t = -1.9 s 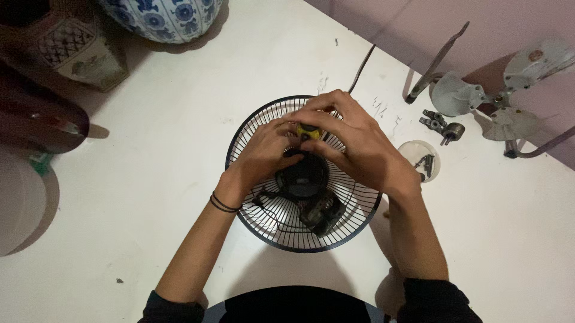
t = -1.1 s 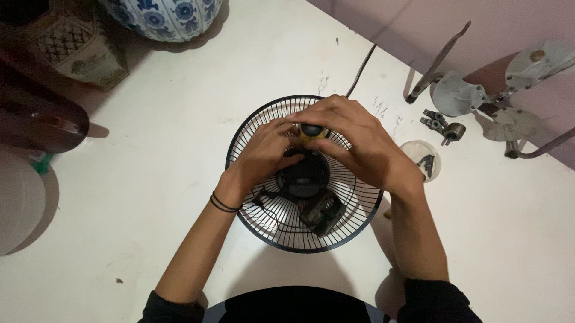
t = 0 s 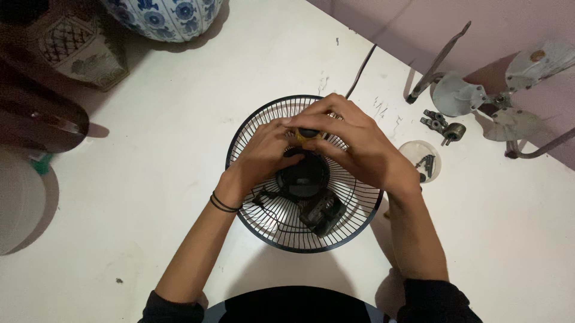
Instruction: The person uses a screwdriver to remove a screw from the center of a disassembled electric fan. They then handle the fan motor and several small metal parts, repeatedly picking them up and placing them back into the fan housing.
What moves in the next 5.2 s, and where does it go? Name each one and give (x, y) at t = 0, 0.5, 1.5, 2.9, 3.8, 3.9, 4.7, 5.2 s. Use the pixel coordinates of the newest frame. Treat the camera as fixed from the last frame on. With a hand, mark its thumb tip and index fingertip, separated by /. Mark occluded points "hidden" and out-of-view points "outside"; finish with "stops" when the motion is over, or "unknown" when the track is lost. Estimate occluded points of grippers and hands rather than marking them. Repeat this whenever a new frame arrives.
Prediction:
right hand: (307, 149)/(288, 122) (311, 151)/(295, 127) (316, 141)/(296, 114) (305, 146)/(293, 121) (312, 143)/(294, 117) (306, 145)/(288, 115) (305, 153)/(294, 124) (304, 151)/(290, 124)

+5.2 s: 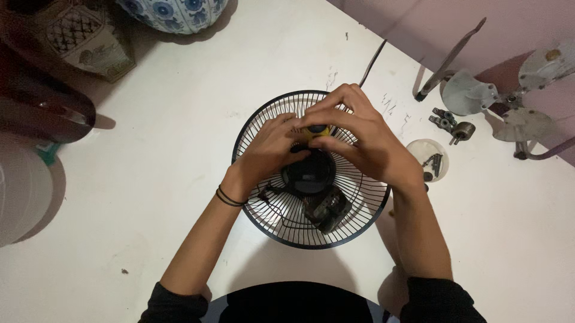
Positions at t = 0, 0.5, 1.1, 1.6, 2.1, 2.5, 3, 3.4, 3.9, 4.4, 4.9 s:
right hand: (312, 149)/(299, 122) (312, 152)/(299, 122) (321, 156)/(298, 126) (319, 149)/(298, 117) (308, 153)/(298, 125) (321, 150)/(301, 124) (322, 144)/(304, 118) (321, 147)/(310, 126) (322, 152)/(305, 126) (309, 150)/(299, 115) (316, 152)/(313, 117)

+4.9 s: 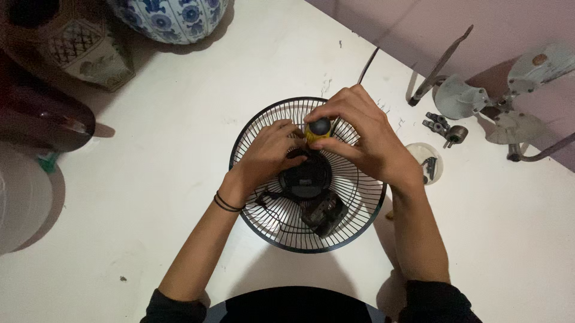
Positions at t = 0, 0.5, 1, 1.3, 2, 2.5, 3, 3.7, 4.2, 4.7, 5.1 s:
right hand: (311, 153)/(308, 120) (319, 141)/(300, 113) (315, 156)/(312, 120) (310, 151)/(306, 119) (317, 148)/(305, 123) (322, 146)/(305, 114) (315, 151)/(316, 118) (318, 149)/(304, 115) (321, 157)/(308, 128) (312, 158)/(305, 127) (309, 153)/(307, 122)

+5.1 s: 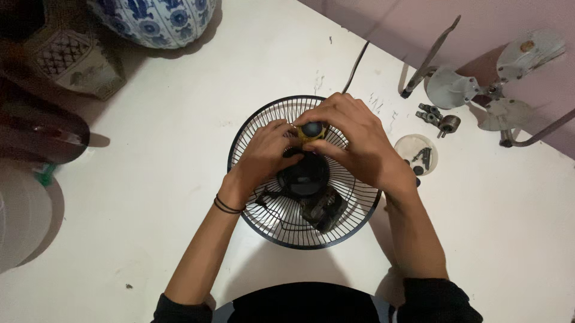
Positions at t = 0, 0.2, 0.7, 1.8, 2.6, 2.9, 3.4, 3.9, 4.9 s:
yellow and black screwdriver: (311, 132) (311, 133) (309, 131) (322, 133) (344, 146) (348, 149) (364, 150) (444, 172) (472, 187)
left hand: (299, 161)/(302, 142) (299, 161)/(300, 142) (299, 161)/(300, 144) (287, 178)/(290, 163) (340, 275)/(334, 252) (365, 306)/(357, 280) outside/(371, 306) (387, 250)/(387, 228) (441, 226)/(438, 210)
right hand: (306, 150)/(302, 119) (306, 152)/(304, 119) (305, 151)/(305, 117) (325, 145)/(326, 121) (339, 147)/(343, 120) (340, 148)/(345, 123) (367, 147)/(379, 127) (460, 166)/(480, 140) (448, 192)/(451, 175)

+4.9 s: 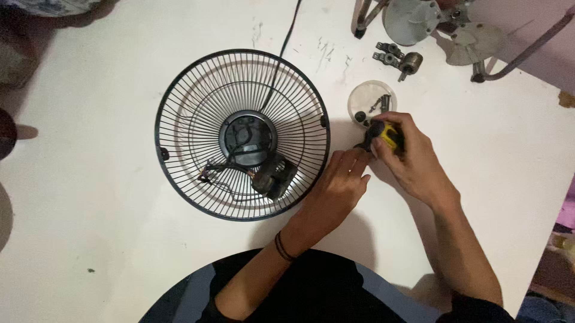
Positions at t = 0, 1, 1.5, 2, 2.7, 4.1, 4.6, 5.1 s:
yellow and black screwdriver: (385, 134) (389, 137) (389, 141) (391, 138) (374, 162) stops
dark fan motor with wires: (274, 176) (274, 176) (274, 176) (274, 176) hidden (276, 171) (268, 152) (266, 142)
left hand: (367, 180)/(363, 162) (367, 164)/(365, 138) (373, 164)/(372, 131) (381, 179)/(382, 142) (283, 189)/(283, 165) (252, 191)/(243, 163) (242, 176)/(233, 154) (235, 172)/(225, 152)
right hand: (374, 141)/(379, 120) (374, 153)/(378, 130) (376, 154)/(381, 131) (376, 153)/(380, 129) (288, 177)/(280, 156) (273, 183)/(259, 157) (252, 168)/(245, 144) (232, 174)/(249, 119)

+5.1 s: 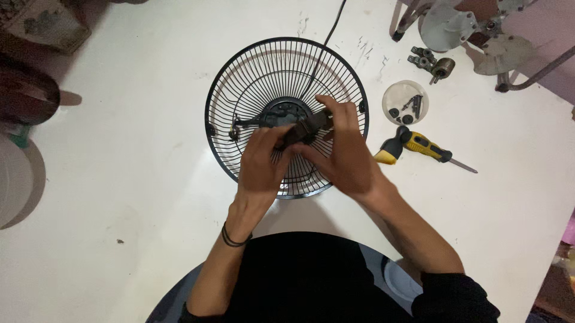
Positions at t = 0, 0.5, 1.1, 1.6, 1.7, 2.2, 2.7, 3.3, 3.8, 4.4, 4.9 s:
dark fan motor with wires: (305, 130) (299, 131) (299, 137) (298, 136) (297, 134) (294, 133) (300, 132) (293, 135) stops
left hand: (296, 148)/(292, 127) (282, 154)/(275, 131) (280, 159)/(278, 140) (295, 164)/(291, 148) (292, 165)/(286, 145) (274, 144)/(276, 125) (285, 147)/(284, 126) (280, 156)/(276, 121) (280, 154)/(276, 118) (286, 157)/(282, 123) (289, 165)/(289, 119)
right hand: (297, 149)/(320, 97) (295, 152)/(314, 105) (302, 159)/(309, 115) (300, 158)/(305, 112) (300, 158)/(305, 112) (302, 158)/(305, 111) (305, 156)/(312, 106) (299, 160)/(305, 113) (297, 161)/(299, 113) (300, 166)/(301, 112) (306, 166)/(309, 109)

